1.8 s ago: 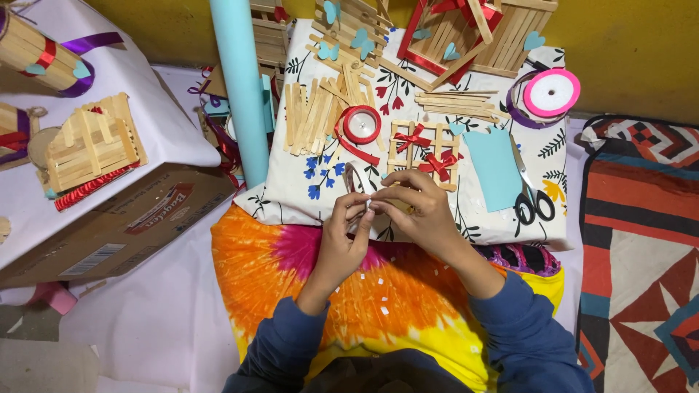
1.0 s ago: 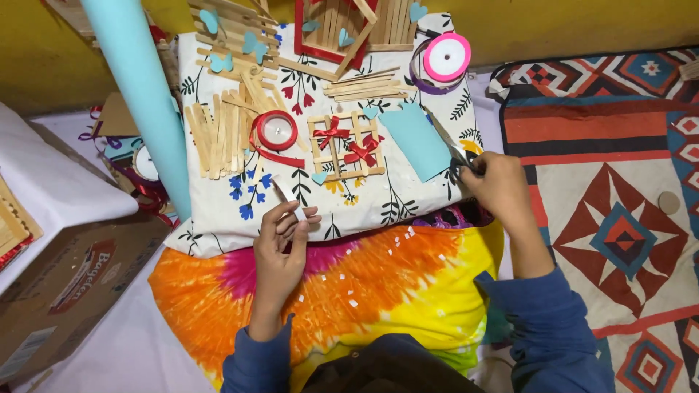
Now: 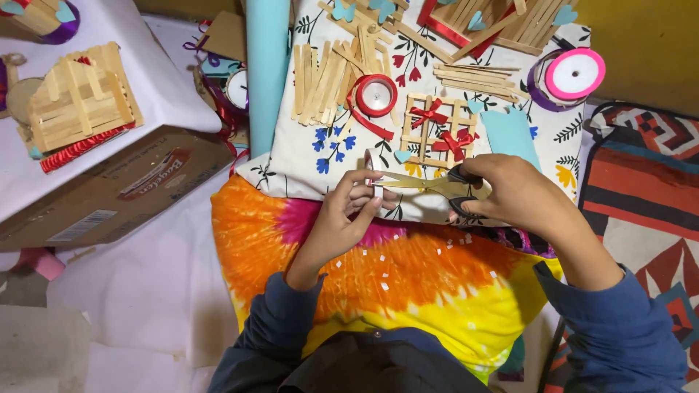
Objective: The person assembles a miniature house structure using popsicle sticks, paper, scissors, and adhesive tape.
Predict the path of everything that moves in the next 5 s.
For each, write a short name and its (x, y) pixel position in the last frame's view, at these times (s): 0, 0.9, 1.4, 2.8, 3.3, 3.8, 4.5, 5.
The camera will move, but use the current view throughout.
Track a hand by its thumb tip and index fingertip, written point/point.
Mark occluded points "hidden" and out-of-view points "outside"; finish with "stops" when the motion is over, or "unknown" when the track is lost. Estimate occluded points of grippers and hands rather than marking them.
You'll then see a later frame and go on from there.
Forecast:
black-handled scissors: (437, 186) (422, 187) (424, 187) (546, 174) (558, 172) stops
white adhesive tape roll: (372, 180) (372, 185) (372, 186) (324, 150) (332, 148) stops
small light blue paper heart: (402, 156) (402, 156) (402, 156) (402, 156) hidden hidden hidden (397, 174)
left hand: (377, 200)/(380, 176) (379, 203)/(378, 177) (379, 202)/(379, 179) (343, 174)/(343, 144) (397, 163)/(406, 141) (411, 167)/(419, 144) (403, 166)/(405, 164) (409, 178)/(402, 177)
right hand: (457, 207)/(466, 178) (448, 205)/(450, 173) (453, 204)/(450, 172) (550, 193)/(564, 190) (428, 147)/(431, 141) (421, 152)/(425, 150) (419, 157)/(423, 146) (409, 176)/(420, 141)

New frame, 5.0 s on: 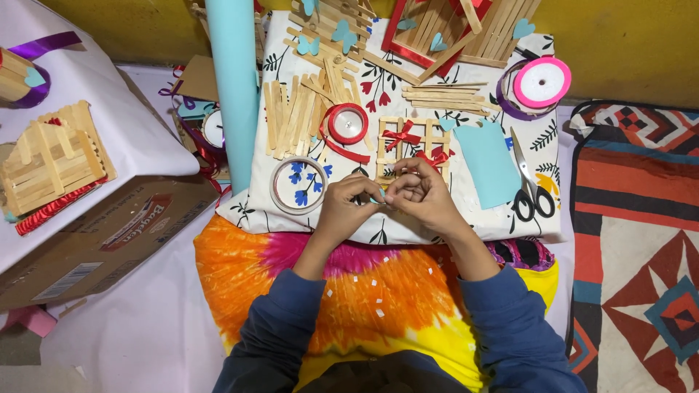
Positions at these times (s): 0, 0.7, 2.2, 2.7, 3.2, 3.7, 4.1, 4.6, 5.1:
small light blue paper heart: (377, 199) (385, 184) (385, 181) (386, 180) (385, 182) stops
left hand: (387, 203)/(380, 204) (381, 185)/(381, 180) (379, 188)/(381, 184) (381, 189)/(382, 183) (381, 188)/(380, 185) stops
right hand: (388, 200)/(395, 165) (389, 187)/(413, 163) (390, 182)/(391, 185) (388, 182)/(390, 183) (385, 184)/(392, 188) (390, 189)/(406, 173) stops

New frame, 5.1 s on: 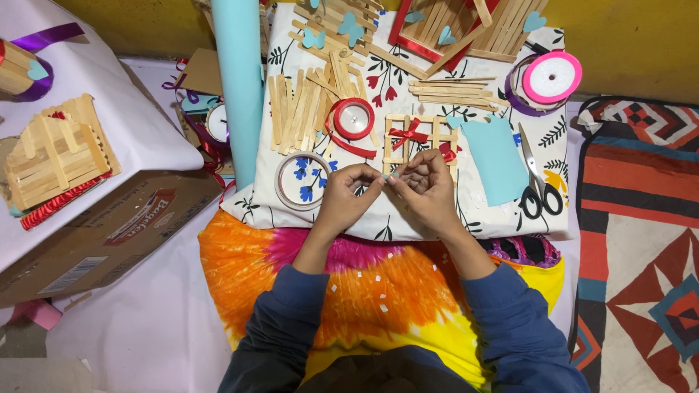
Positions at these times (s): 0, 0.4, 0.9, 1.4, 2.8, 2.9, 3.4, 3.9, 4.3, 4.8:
right hand: (394, 178)/(415, 163) (395, 177)/(412, 166) (390, 180)/(388, 176) (392, 184)/(393, 183) (399, 182)/(410, 168) (398, 181)/(410, 168) (392, 182)/(395, 175) (390, 181)/(390, 177) (392, 179)/(392, 179) (434, 159)/(434, 159)

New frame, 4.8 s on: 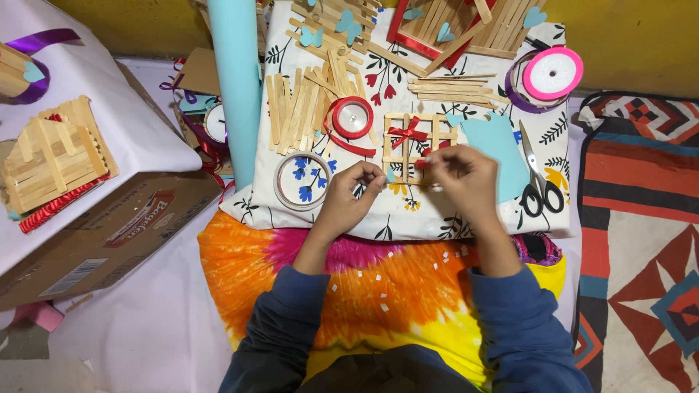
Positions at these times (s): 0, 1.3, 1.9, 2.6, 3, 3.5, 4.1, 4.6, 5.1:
left hand: (383, 178)/(383, 179) (388, 179)/(385, 175) (386, 178)/(388, 175) (388, 182)/(388, 170) (379, 169)/(380, 164) (381, 174)/(378, 163) (378, 176)/(375, 163) (378, 176)/(375, 158) (378, 175)/(374, 154)
right hand: (434, 160)/(434, 160) (404, 176)/(396, 175) (400, 178)/(401, 170) (401, 181)/(400, 176) (399, 169)/(399, 169) (398, 175)/(402, 174) (397, 172)/(400, 171) stops

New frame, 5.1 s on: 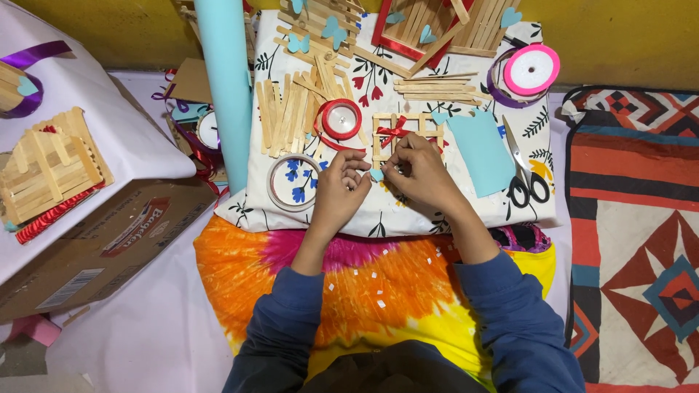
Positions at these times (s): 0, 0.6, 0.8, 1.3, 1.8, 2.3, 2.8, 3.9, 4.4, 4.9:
left hand: (368, 176)/(363, 156) (376, 186)/(366, 156) (376, 186)/(367, 157) (376, 186)/(367, 158) (375, 187)/(368, 160) (375, 187)/(368, 160) (357, 171)/(360, 155) (378, 183)/(368, 166) (376, 183)/(368, 168) (376, 190)/(369, 165)
right hand: (389, 170)/(394, 172) (389, 173)/(393, 174) (388, 173)/(393, 175) (386, 174)/(393, 175) (387, 175)/(395, 177) (386, 177)/(394, 172) (388, 180)/(380, 182) (451, 111)/(453, 106) (442, 116)/(441, 107) (445, 109)/(444, 102)

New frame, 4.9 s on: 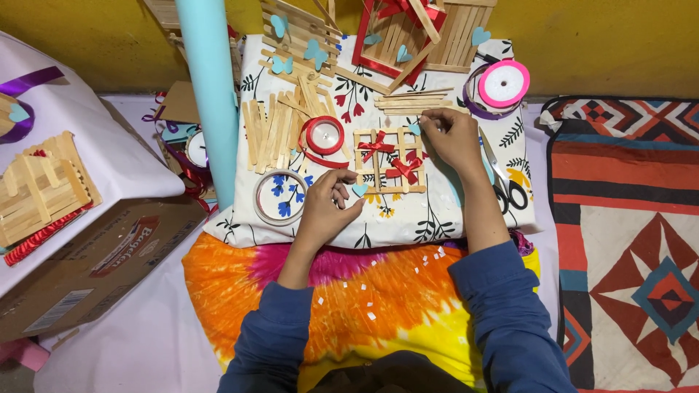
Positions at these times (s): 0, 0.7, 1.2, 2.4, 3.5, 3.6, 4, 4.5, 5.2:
black-handled scissors: (502, 180) (502, 180) (502, 180) (502, 180) (402, 234) (397, 230) (394, 231) (390, 232) (388, 228)
white adhesive tape roll: (281, 196) (281, 196) (282, 202) (326, 232) (338, 233) stops
left hand: (361, 202)/(354, 177) (363, 196)/(353, 177) (301, 225)/(303, 214) (345, 251)/(344, 238) (349, 248)/(344, 226) (349, 249)/(345, 227) (348, 250)/(345, 232) (350, 249)/(346, 231) (350, 249)/(345, 222)
right hand: (425, 122)/(424, 116) (425, 120)/(431, 109) (392, 166)/(385, 158) (439, 212)/(445, 203) (429, 251)/(433, 230) (425, 245)/(427, 223) (425, 251)/(425, 219) (418, 248)/(422, 217) (423, 244)/(418, 215)

